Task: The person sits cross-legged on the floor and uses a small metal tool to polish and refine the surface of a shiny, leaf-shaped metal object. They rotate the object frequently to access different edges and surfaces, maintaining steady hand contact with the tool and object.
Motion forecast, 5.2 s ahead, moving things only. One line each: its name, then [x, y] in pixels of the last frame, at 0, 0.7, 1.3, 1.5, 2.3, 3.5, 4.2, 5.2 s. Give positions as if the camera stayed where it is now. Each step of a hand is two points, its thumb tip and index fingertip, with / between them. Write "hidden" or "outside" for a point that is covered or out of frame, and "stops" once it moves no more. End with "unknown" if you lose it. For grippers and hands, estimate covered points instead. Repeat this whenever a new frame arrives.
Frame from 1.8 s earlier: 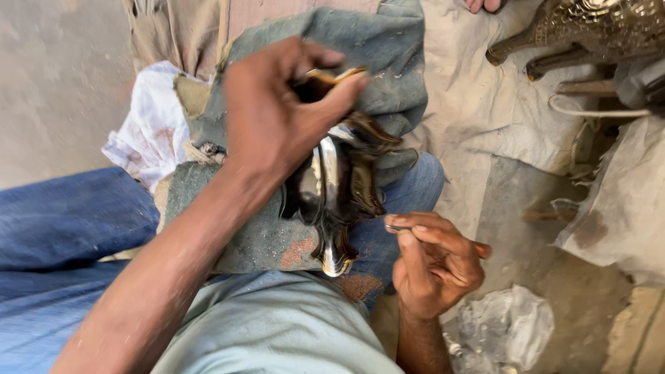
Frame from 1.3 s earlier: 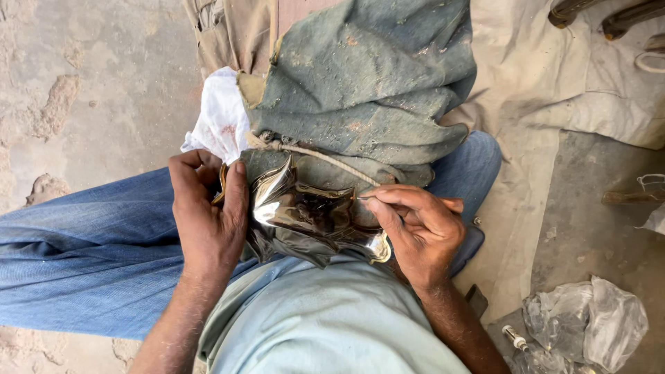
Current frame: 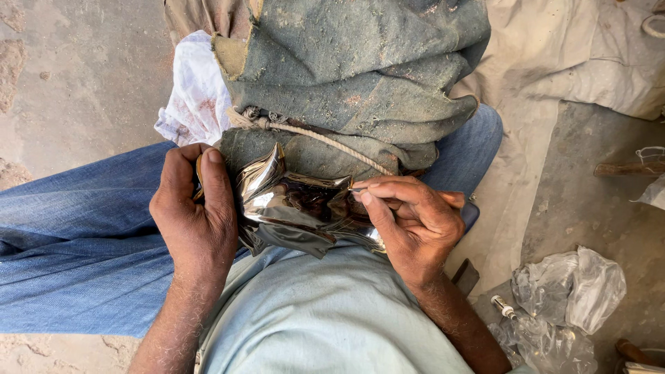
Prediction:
thin metal hand tool: [393, 192] [392, 197] [395, 200] [394, 201] [394, 196] [386, 202] [384, 208] [384, 227]
right hand: [367, 192]/[375, 187] [362, 198]/[372, 193] [365, 203]/[375, 200] [365, 207]/[375, 202] [364, 195]/[375, 186] [355, 199]/[363, 195] [351, 205]/[360, 201] [351, 222]/[356, 220]

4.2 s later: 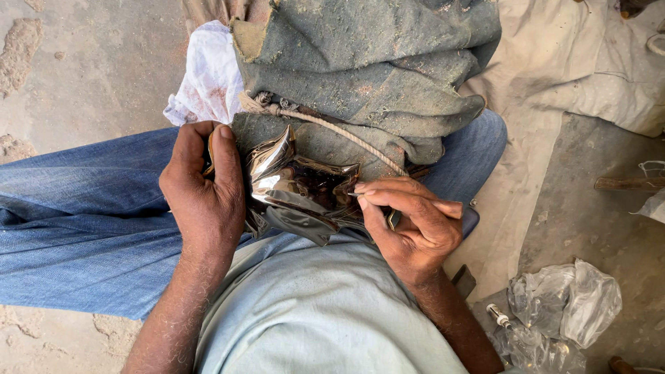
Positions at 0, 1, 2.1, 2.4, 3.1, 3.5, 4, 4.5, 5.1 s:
shiny leaf-shaped metal ornament: [297, 191] [299, 193] [353, 179] [352, 178] [375, 192] [365, 187] [373, 189] [361, 183] [345, 187]
thin metal hand tool: [395, 201] [393, 220] [457, 92] [454, 92] [483, 85] [535, 70] [453, 184] [433, 188] [418, 177]
left hand: [223, 129]/[227, 138] [223, 130]/[226, 139] [304, 252]/[326, 250] [305, 259]/[328, 247] [390, 146]/[376, 106] [423, 141]/[398, 105] [390, 135]/[385, 124] [371, 130]/[362, 120] [358, 130]/[355, 120]
right hand: [361, 197]/[371, 192] [360, 213]/[366, 211] [421, 88]/[432, 80] [416, 89]/[428, 81] [464, 72]/[475, 61] [513, 56]/[525, 49] [421, 182]/[443, 172] [400, 180]/[421, 163] [383, 169]/[399, 155]

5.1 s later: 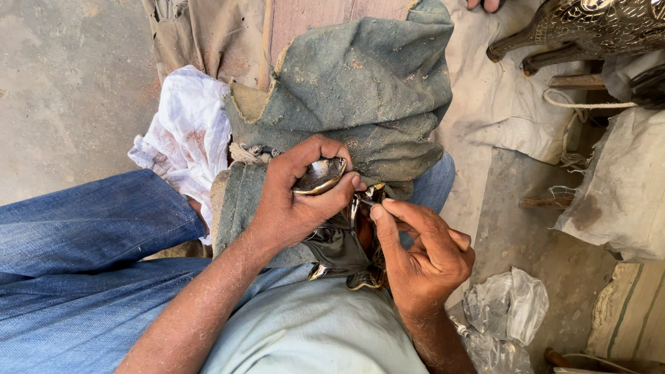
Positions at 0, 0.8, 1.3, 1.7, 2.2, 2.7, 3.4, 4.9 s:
thin metal hand tool: [407, 218] [407, 221] [404, 224] [402, 227] [398, 227] [397, 229] [397, 231] [409, 220]
left hand: [352, 178]/[349, 168] [352, 180]/[347, 169] [351, 178]/[348, 170] [353, 178]/[348, 169] [350, 176]/[345, 166] [349, 176]/[344, 166] [349, 173]/[345, 163] [360, 152]/[354, 147]
right hand: [376, 211]/[391, 200] [377, 213]/[390, 205] [375, 216]/[386, 210] [373, 221]/[383, 216] [370, 221]/[380, 218] [368, 221]/[377, 219] [367, 228]/[377, 225] [383, 218]/[397, 213]

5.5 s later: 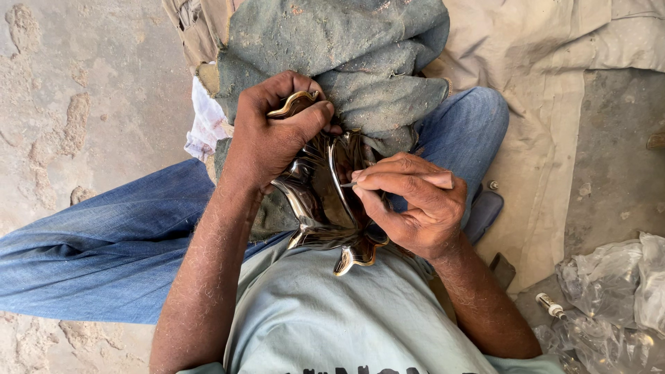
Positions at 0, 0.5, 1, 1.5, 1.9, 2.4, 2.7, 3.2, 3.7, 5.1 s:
shiny leaf-shaped metal ornament: [326, 189] [322, 185] [338, 183] [349, 168] [358, 151] [361, 147] [341, 166] [333, 165] [331, 163] [330, 160]
thin metal hand tool: [389, 182] [395, 185] [400, 193] [415, 180] [456, 187] [443, 190] [434, 193] [403, 190] [400, 186] [401, 210]
left hand: [327, 107]/[324, 103] [328, 104]/[322, 95] [337, 108]/[333, 103] [359, 92]/[354, 84] [362, 77]/[357, 54] [367, 72]/[355, 40] [358, 83]/[356, 71] [355, 76]/[355, 68] stops
right hand: [358, 185]/[364, 180] [365, 189]/[372, 184] [373, 195]/[376, 186] [392, 178]/[399, 173] [437, 171]/[445, 165] [400, 176]/[412, 164] [414, 201]/[436, 178] [373, 186]/[385, 180] [370, 180]/[380, 174] [369, 205]/[381, 202]

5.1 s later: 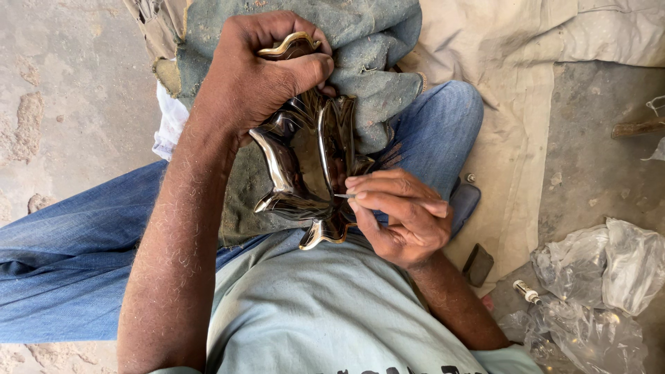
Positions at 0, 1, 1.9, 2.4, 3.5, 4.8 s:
thin metal hand tool: [382, 202] [380, 209] [384, 123] [380, 117] [375, 120] [374, 138]
right hand: [350, 197]/[361, 194] [351, 203]/[360, 203] [357, 123]/[368, 110] [353, 110]/[363, 96] [348, 115]/[357, 99] [341, 140]/[349, 129]

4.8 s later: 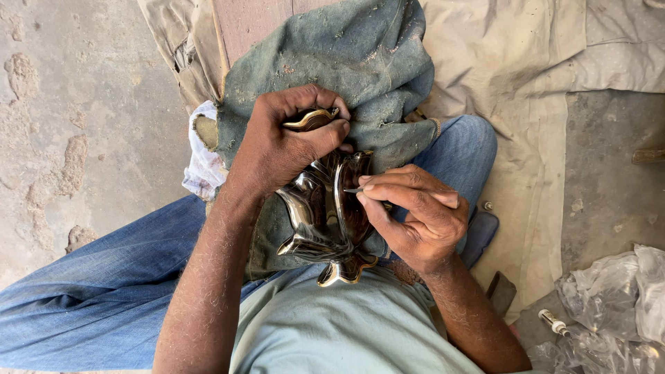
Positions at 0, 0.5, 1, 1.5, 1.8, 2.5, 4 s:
thin metal hand tool: [393, 193] [391, 201] [393, 210] [393, 217] [394, 225] [390, 242] [428, 227]
right hand: [362, 193]/[370, 187] [360, 201]/[371, 197] [363, 210]/[372, 208] [363, 215]/[372, 213] [366, 225]/[373, 221] [364, 235]/[372, 230] [408, 230]/[414, 226]

